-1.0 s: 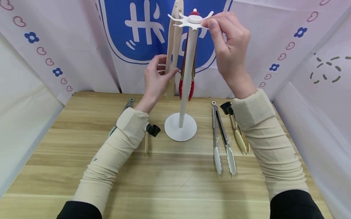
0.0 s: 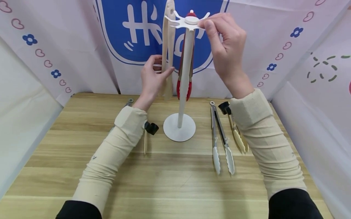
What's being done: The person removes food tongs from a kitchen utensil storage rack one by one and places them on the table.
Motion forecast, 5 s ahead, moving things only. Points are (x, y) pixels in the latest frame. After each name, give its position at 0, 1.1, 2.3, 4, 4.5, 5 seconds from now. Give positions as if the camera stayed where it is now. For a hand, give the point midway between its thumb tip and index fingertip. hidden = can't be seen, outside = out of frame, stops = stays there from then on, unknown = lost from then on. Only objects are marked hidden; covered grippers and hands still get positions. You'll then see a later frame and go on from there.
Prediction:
beige slotted tongs: (168, 50) (147, 68) (129, 78) (106, 96) (104, 105) (105, 112)
left hand: (165, 62) (145, 74) (126, 80) (102, 96) (101, 104) (102, 111)

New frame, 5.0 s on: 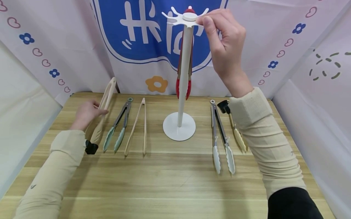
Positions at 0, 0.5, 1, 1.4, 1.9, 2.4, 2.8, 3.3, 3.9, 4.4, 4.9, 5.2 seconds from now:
beige slotted tongs: (103, 112) (105, 114) (105, 116) (105, 118) (105, 119) (104, 120) (100, 122) stops
left hand: (101, 111) (100, 115) (100, 118) (100, 120) (101, 123) (100, 122) (110, 106) (131, 92) (151, 74) (162, 65) (166, 61) (167, 63)
right hand: (197, 21) (197, 21) (197, 21) (197, 21) (197, 21) (197, 21) (198, 20) (200, 20) (201, 18) (202, 16) (201, 19) (203, 19)

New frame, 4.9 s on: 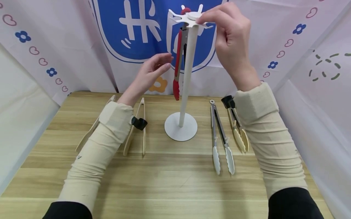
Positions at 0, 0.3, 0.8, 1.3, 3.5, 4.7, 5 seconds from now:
red and steel tongs: (180, 57) (180, 57) (179, 57) (178, 58) (177, 57) (167, 55) (162, 57)
left hand: (166, 61) (167, 63) (170, 62) (172, 60) (175, 58) (166, 56) (161, 58)

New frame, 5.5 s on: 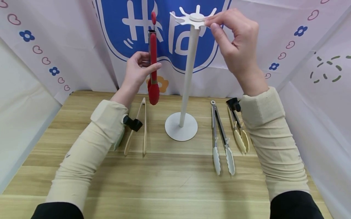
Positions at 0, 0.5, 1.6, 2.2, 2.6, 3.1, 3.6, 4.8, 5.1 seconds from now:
red and steel tongs: (153, 61) (141, 64) (108, 69) (91, 74) (82, 80) (75, 89) (72, 99) (79, 110) (79, 112)
left hand: (152, 60) (140, 62) (108, 65) (91, 69) (82, 73) (76, 80) (74, 89) (79, 103) (79, 106)

